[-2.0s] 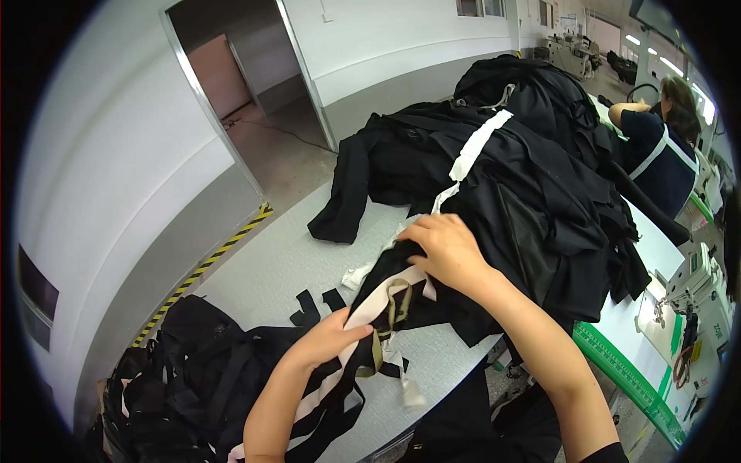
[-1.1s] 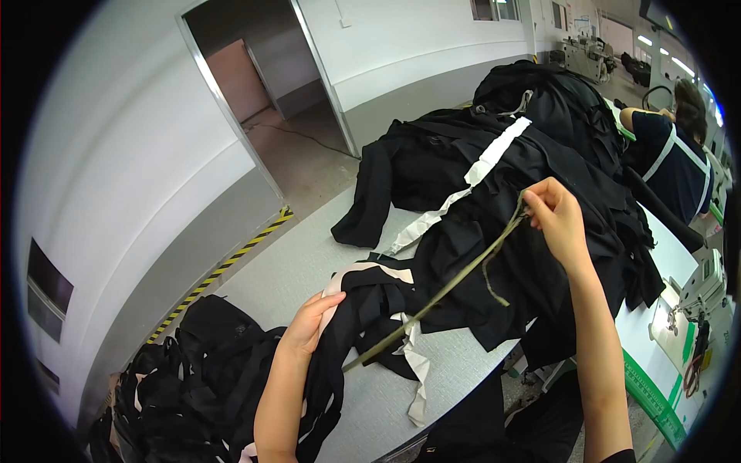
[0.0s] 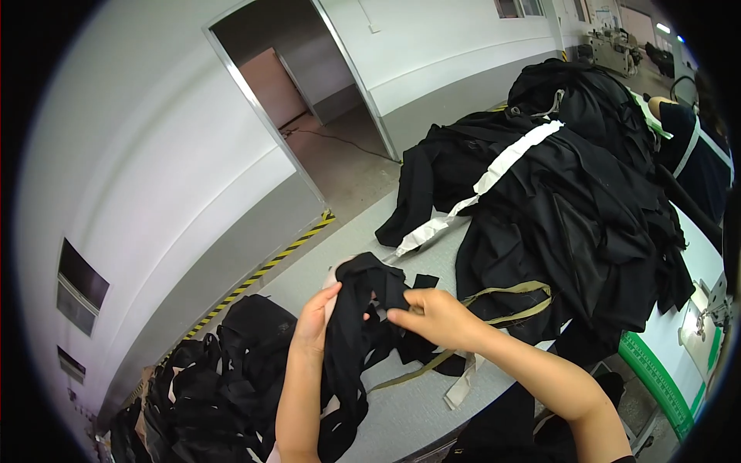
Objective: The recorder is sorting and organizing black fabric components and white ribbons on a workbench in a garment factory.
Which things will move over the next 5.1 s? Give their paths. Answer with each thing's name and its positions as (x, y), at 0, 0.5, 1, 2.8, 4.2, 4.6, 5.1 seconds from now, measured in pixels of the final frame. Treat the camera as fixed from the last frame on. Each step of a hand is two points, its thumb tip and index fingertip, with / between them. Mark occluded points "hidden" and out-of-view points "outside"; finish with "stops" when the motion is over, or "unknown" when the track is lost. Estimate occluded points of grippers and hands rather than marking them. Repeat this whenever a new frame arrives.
bundle of black and pale fabric strips: (353, 324) (314, 321) (361, 322) (401, 317) (397, 328) (404, 325) (396, 330)
olive green ribbon: (504, 310) (504, 310) (504, 310) (504, 310) (522, 307) (531, 306) (526, 302)
left hand: (334, 286)/(358, 278) (286, 272)/(312, 262) (366, 283)/(367, 268) (418, 289)/(419, 275) (402, 288)/(415, 277) (401, 297)/(404, 291) (391, 291)/(392, 292)
right hand: (390, 323)/(413, 324) (422, 407)/(434, 395) (437, 354)/(446, 323) (436, 286)/(427, 286) (432, 278)/(416, 287) (435, 283)/(437, 284) (424, 305)/(422, 311)

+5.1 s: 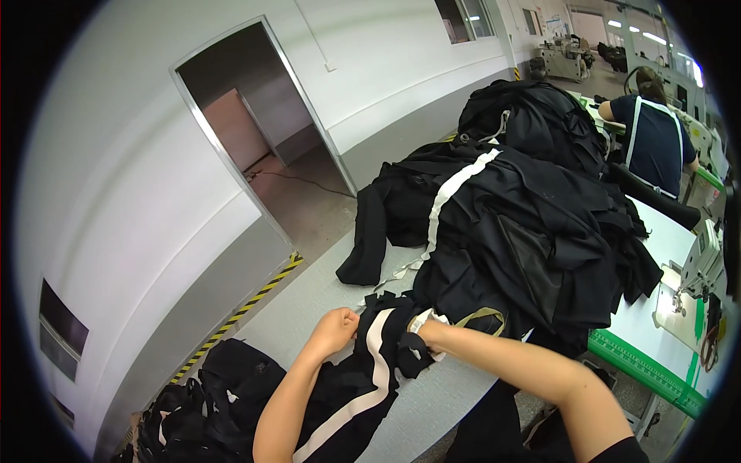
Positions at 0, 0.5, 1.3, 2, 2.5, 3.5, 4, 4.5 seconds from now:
bundle of black and pale fabric strips: (368, 361) (378, 360) (386, 325) stops
olive green ribbon: (477, 321) (472, 344) (344, 310) (344, 311) (339, 317) (402, 363) (400, 365) (403, 340)
left hand: (358, 325)/(359, 326) (357, 310)/(358, 314) (318, 291)/(321, 286) (315, 294)/(322, 298) (301, 294)/(303, 310) (411, 344)/(407, 354) (403, 355)/(405, 348) (398, 349)/(378, 353)
right hand: (392, 334)/(391, 341) (424, 325)/(421, 327) (441, 310)/(446, 328) (440, 369)/(446, 347) (460, 321)/(465, 318) (421, 347)/(420, 340) (413, 339)/(407, 337) (416, 328)/(421, 328)

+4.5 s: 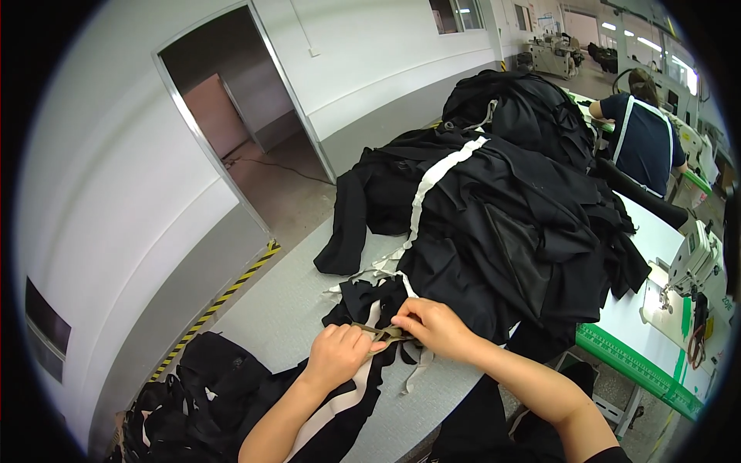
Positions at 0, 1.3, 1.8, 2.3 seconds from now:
olive green ribbon: (384, 335) (375, 344) (390, 328) (445, 331)
left hand: (380, 344)/(358, 348) (365, 332)/(380, 336) (349, 338)/(354, 333) (362, 334)/(360, 318)
right hand: (398, 322)/(403, 321) (394, 338)/(382, 320) (414, 323)/(416, 323) (484, 382)/(484, 364)

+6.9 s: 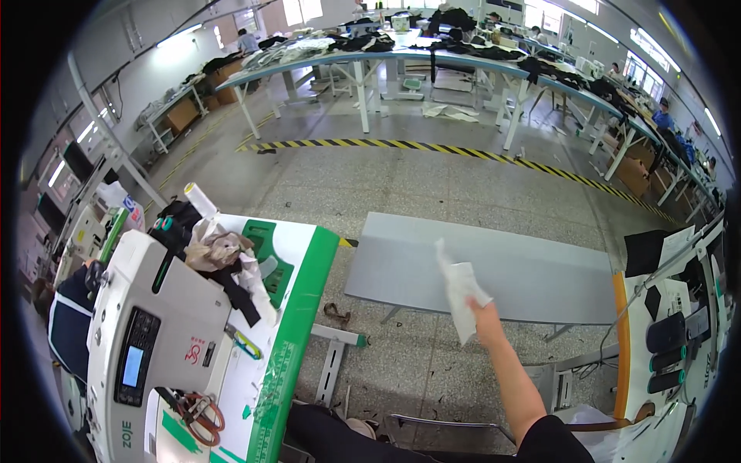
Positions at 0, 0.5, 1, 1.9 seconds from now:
white sheet with handwriting: (463, 295) (450, 282) (485, 222) (464, 390)
right hand: (472, 303)/(471, 290) (500, 279)/(494, 269) (498, 263)/(488, 241) (191, 401)/(184, 391)

